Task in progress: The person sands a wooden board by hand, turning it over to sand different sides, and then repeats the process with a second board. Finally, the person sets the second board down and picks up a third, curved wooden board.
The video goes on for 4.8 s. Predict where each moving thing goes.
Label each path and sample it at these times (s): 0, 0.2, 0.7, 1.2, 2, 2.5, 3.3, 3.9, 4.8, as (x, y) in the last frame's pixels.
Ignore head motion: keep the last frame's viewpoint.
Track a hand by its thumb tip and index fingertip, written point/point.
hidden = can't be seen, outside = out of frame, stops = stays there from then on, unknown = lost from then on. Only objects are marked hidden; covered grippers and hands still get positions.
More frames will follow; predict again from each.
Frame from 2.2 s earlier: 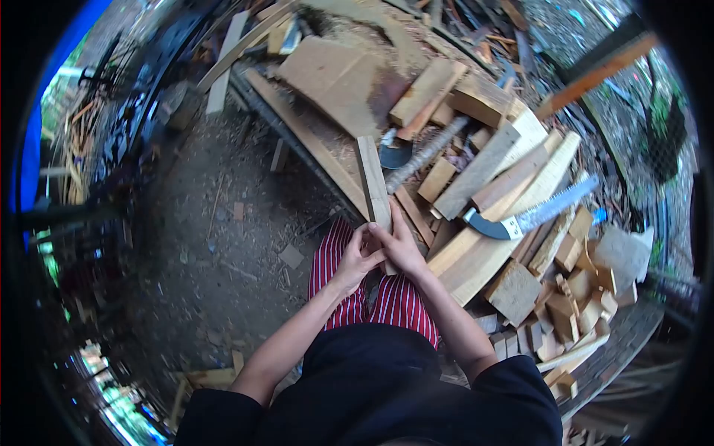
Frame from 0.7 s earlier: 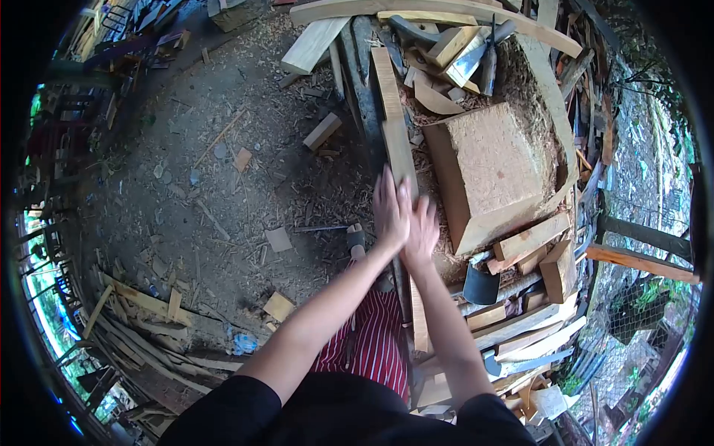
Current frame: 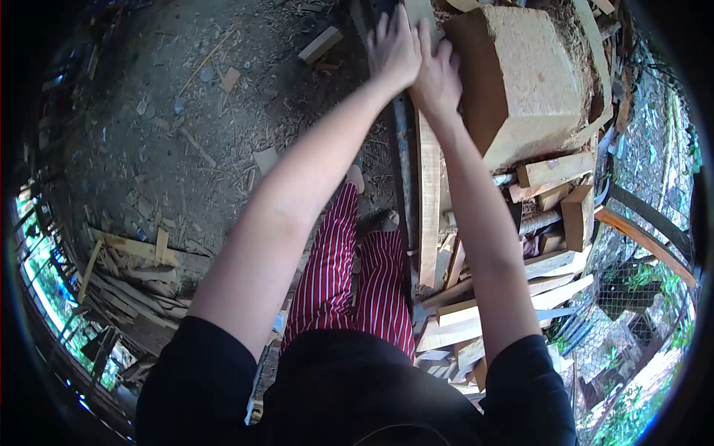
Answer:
short wooden sanding block: (424, 40) (432, 139) (435, 185) outside (436, 227) (415, 11) (439, 146) (435, 177) outside
left hand: (417, 31)/(402, 6) (429, 154)/(412, 121) (429, 196)/(413, 165) outside (433, 239)/(418, 209) (409, 24)/outside (432, 162)/(417, 125) (431, 172)/(412, 140) outside
right hand: (412, 64)/(421, 26) (422, 175)/(432, 140) (428, 212)/(441, 181) (399, 6)/outside (423, 248)/(438, 224) (409, 39)/(421, 6) (425, 174)/(444, 142) (423, 205)/(437, 173) (402, 20)/outside

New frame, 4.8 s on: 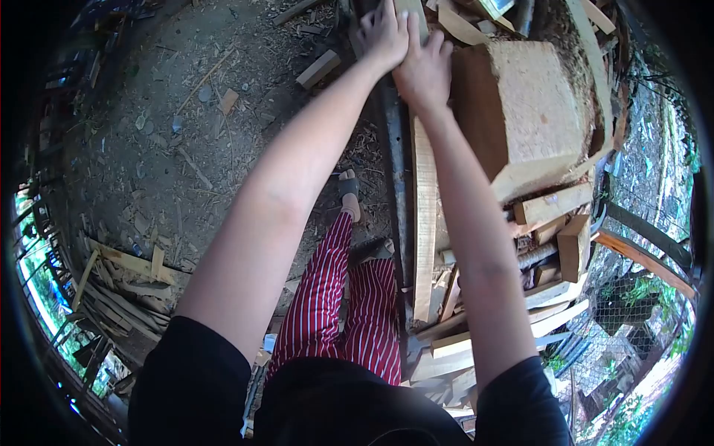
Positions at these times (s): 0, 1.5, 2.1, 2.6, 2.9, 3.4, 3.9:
short wooden sanding block: (413, 27) (409, 1) (427, 93) (425, 286) (432, 220) (415, 32) (403, 18)
left hand: (407, 15)/outside outside (424, 87)/(402, 58) (423, 290)/(410, 265) (427, 219)/(410, 187) (411, 27)/(390, 3) outside
right hand: (402, 54)/(414, 16) (398, 28)/outside (418, 130)/(436, 90) (406, 304)/(419, 285) (419, 248)/(434, 217) (408, 69)/(416, 30) (403, 21)/outside

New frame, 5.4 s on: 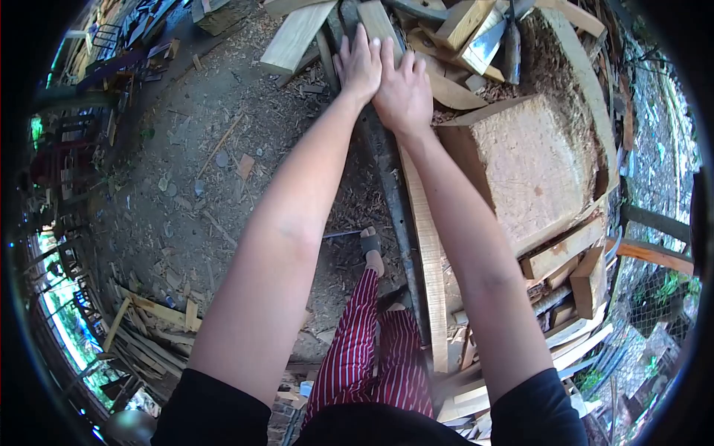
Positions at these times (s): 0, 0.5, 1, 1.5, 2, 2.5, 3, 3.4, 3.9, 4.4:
short wooden sanding block: (385, 47) (401, 111) (440, 334) (431, 228) (388, 44) (409, 159) (447, 350) (494, 382) stops
long narrow wooden board: (419, 197) (419, 197) (419, 197) (419, 197) (419, 197) (419, 197) (419, 197) (425, 206) (417, 231) (417, 210)
left hand: (379, 40)/(357, 24) (394, 107)/(373, 81) (436, 337)/(423, 315) (424, 232)/(406, 199) (377, 41)/(362, 25) (402, 156)/(381, 126) (430, 337)/(413, 311) (447, 322)/(426, 311) (433, 346)/(418, 322) (443, 315)/(420, 296)
right hand: (380, 75)/(391, 42) (400, 147)/(409, 112) (430, 352)/(441, 334) (425, 262)/(434, 228) (380, 74)/(387, 41) (408, 199)/(411, 162) (431, 366)/(447, 352) (474, 391)/(496, 385) stops

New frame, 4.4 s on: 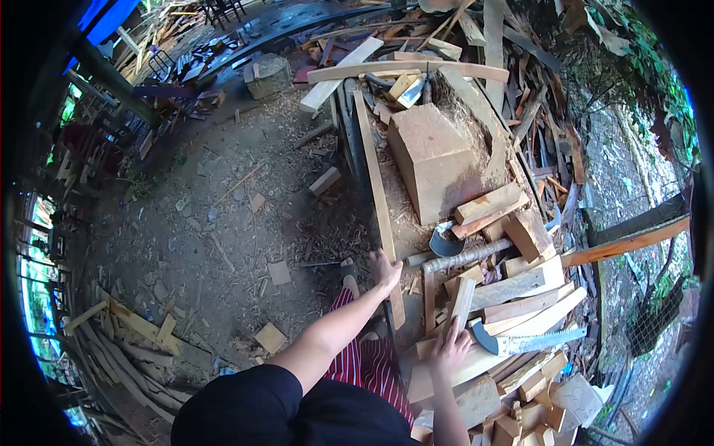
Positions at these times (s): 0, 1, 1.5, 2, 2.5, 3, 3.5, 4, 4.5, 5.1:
short wooden sanding block: (459, 314) (391, 263) (367, 168) (366, 105) (371, 176) (389, 283) (365, 132) (363, 122) (383, 276) (366, 135)
left hand: (399, 264)/(379, 249) (386, 261)/(374, 249) (372, 172)/(354, 161) (364, 113)/(366, 111) (375, 177)/(357, 166) (395, 290)/(373, 273) (369, 134)/(354, 128) (364, 123)/(353, 115) (387, 284)/(366, 266) (369, 140)/(357, 130)
right hand: (443, 336)/(460, 318) (385, 285)/(390, 261) (363, 187)/(371, 172) (356, 115)/(361, 102) (368, 196)/(375, 177) (387, 307)/(393, 294) (361, 149)/(367, 136) (357, 138)/(362, 125) (377, 301)/(387, 287) (361, 154)/(368, 142)

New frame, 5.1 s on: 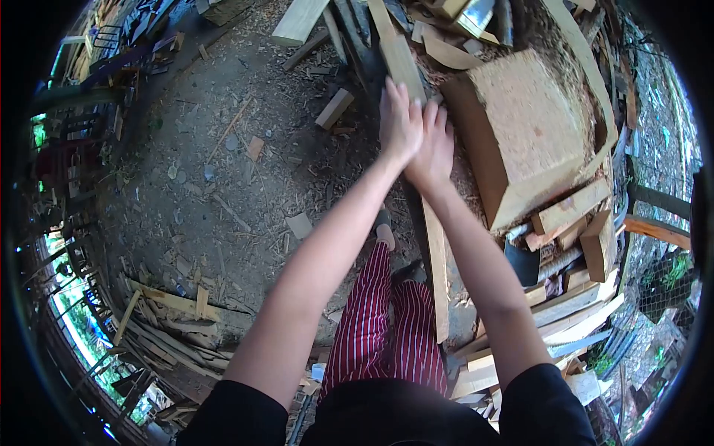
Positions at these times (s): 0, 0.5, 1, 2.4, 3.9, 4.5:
short wooden sanding block: (411, 91) (433, 197) (442, 283) (402, 57) (389, 10) (421, 198)
left hand: (416, 100)/(388, 77) (392, 39)/(366, 23) (444, 296)/(423, 272) (400, 60)/(373, 47) (386, 8)/outside (422, 207)/(396, 179)
right hand: (406, 130)/(416, 106) (391, 62)/(399, 41) (433, 307)/(444, 289) (395, 89)/(402, 69) (379, 37)/(385, 17) (414, 232)/(424, 206)

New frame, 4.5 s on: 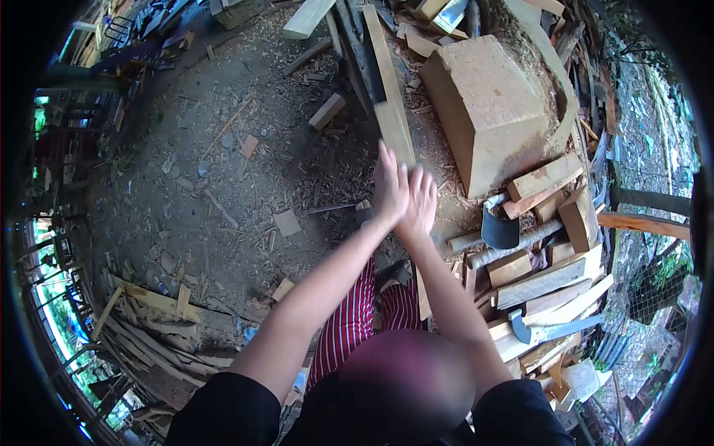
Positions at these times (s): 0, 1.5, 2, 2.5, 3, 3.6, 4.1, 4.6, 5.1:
short wooden sanding block: (400, 157) (378, 14) (406, 129) (420, 277) (399, 113) (380, 14) (409, 139) (427, 268) (402, 110)
left hand: (402, 165)/(379, 141) (374, 11)/(353, 3) (408, 134)/(384, 109) (423, 289)/(402, 265) (403, 124)/(378, 100) (373, 8)/(354, 2) (410, 148)/(389, 120) (429, 280)/(409, 255) (404, 120)/(381, 94)
right hand: (396, 190)/(404, 165) (369, 34)/(374, 19) (401, 160)/(409, 135) (414, 301)/(423, 284) (394, 147)/(404, 124) (368, 27)/(375, 15) (401, 172)/(412, 148) (421, 291)/(430, 276) (398, 142)/(406, 121)

